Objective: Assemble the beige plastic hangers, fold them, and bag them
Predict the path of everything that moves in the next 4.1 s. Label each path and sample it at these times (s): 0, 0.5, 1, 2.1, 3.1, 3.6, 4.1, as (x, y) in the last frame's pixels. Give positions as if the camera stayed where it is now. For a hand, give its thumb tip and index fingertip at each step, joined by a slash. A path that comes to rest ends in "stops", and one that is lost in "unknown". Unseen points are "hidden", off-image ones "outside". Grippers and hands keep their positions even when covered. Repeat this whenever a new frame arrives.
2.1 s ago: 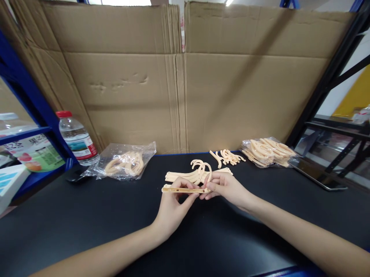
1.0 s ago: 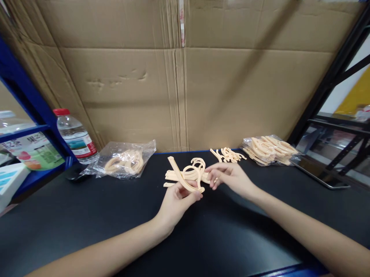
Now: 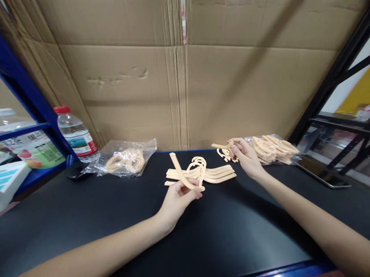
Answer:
beige plastic hanger: (191, 185) (189, 185) (190, 186) (194, 188) (204, 167) (203, 184) (203, 182)
beige hanger arm piece: (223, 146) (212, 158) (211, 167) (205, 177) hidden hidden hidden
left hand: (203, 189)/(200, 185) (202, 192)/(199, 188) (205, 191)/(200, 188) (201, 193)/(197, 192) (188, 171)/(185, 170) (182, 190)/(179, 189) (186, 190)/(187, 180)
right hand: (231, 145)/(228, 143) (210, 176)/(216, 175) (205, 185)/(203, 181) (202, 194)/(203, 191) (229, 171)/(230, 167) (226, 185)/(228, 183) (227, 189)/(220, 175)

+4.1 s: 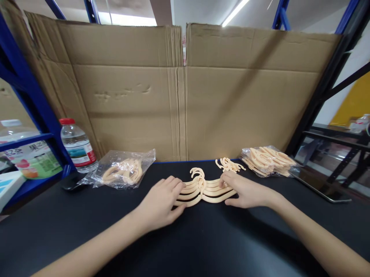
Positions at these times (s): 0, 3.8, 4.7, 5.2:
beige plastic hanger: (201, 195) (196, 180) stops
beige notched hanger end piece: hidden hidden (231, 167) (238, 164)
left hand: (184, 203)/(185, 193) (150, 254)/(140, 247) (175, 191)/(180, 186) (174, 188)/(177, 190)
right hand: (226, 203)/(219, 188) (233, 161)/(228, 161) (231, 166)/(225, 167) (241, 161)/(237, 161)

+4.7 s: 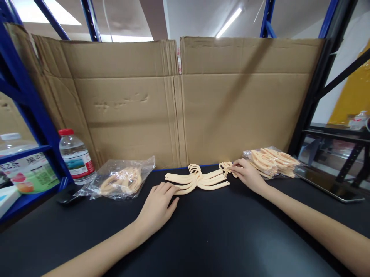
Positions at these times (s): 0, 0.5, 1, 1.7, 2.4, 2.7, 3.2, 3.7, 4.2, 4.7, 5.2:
beige plastic hanger: (197, 185) (194, 186) (193, 178) (194, 180) (190, 174) (184, 171) (199, 208) (199, 210) (198, 210) (195, 206) (195, 205)
beige notched hanger end piece: (233, 170) (239, 166) (241, 166) (235, 174) (238, 168) (237, 174) (250, 206) (253, 203) (248, 207) (246, 204) (247, 203)
left hand: (176, 198)/(181, 193) (175, 195)/(178, 196) (175, 193)/(181, 187) (175, 195)/(181, 190) (175, 192)/(181, 186) (171, 191)/(173, 185) (177, 220)/(174, 226) (173, 221)/(171, 223) (170, 214)/(169, 209) (169, 218)/(164, 217) (168, 202)/(165, 206)
right hand: (233, 169)/(227, 170) (242, 162)/(238, 162) (232, 175)/(232, 174) (228, 184)/(231, 187) (230, 174)/(229, 177) (241, 167)/(239, 167) (250, 201)/(244, 196) (250, 202)/(249, 201) (248, 209)/(244, 201) (244, 211)/(244, 206) (240, 198)/(238, 194)

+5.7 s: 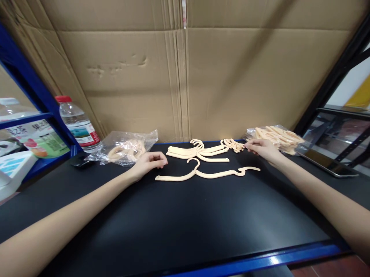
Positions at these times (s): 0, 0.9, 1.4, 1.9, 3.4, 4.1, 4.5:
beige plastic hanger: (198, 155) (198, 155) (196, 150) (195, 146) (196, 147) (193, 150) (198, 177)
beige notched hanger end piece: (239, 147) (237, 145) (242, 135) (229, 133) (241, 141) (246, 140) (249, 167)
left hand: (168, 162)/(166, 165) (172, 157)/(176, 154) (171, 154)/(172, 154) (169, 154)/(164, 156) (170, 158)/(164, 160) (169, 163)/(167, 167) (167, 181)/(164, 187)
right hand: (244, 145)/(245, 148) (239, 147)/(233, 148) (249, 132)/(245, 130) (241, 139)/(238, 138) (230, 150)/(233, 152) (245, 139)/(243, 137) (251, 168)/(249, 167)

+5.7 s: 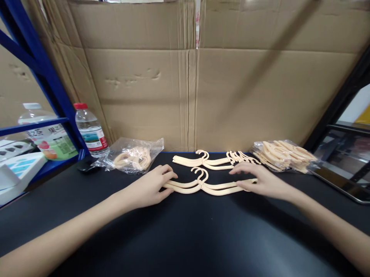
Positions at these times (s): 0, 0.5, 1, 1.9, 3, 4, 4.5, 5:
beige notched hanger end piece: hidden hidden hidden (251, 158) (248, 158) (260, 156) stops
left hand: (172, 188)/(181, 180) (175, 187)/(182, 187) (172, 190)/(177, 185) (172, 186)/(175, 178) (171, 174)/(171, 178) (171, 174)/(171, 178) (174, 171)/(177, 168) (185, 165)/(186, 164)
right hand: (238, 184)/(231, 177) (223, 190)/(220, 191) (239, 188)/(233, 180) (238, 179)/(234, 177) (249, 159)/(248, 163) (262, 159)/(258, 159) (260, 159)/(258, 161) (260, 156)/(257, 157)

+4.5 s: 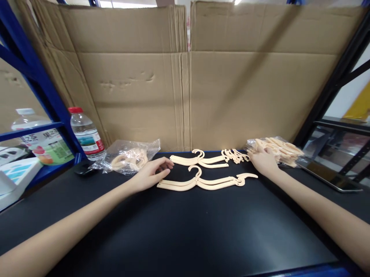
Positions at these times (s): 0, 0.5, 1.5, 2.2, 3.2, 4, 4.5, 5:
beige plastic hanger: (198, 162) (196, 162) (189, 163) (192, 169) (185, 157) (199, 185) (199, 182) (198, 181)
beige notched hanger end piece: (250, 154) (250, 152) (240, 152) (235, 162) (245, 154) (248, 181) (245, 180) (243, 179)
left hand: (170, 170)/(173, 168) (181, 164)/(182, 164) (174, 177)/(178, 174) (176, 179)/(179, 176) (173, 176)/(175, 172) (177, 192)/(179, 197) (173, 185)/(178, 189) (173, 184)/(178, 184)
right hand: (252, 157)/(251, 159) (252, 153)/(250, 154) (232, 166)/(232, 163) (231, 172)/(234, 172) (241, 155)/(237, 154) (248, 182)/(250, 181) (243, 180)/(247, 178) (242, 175)/(241, 174)

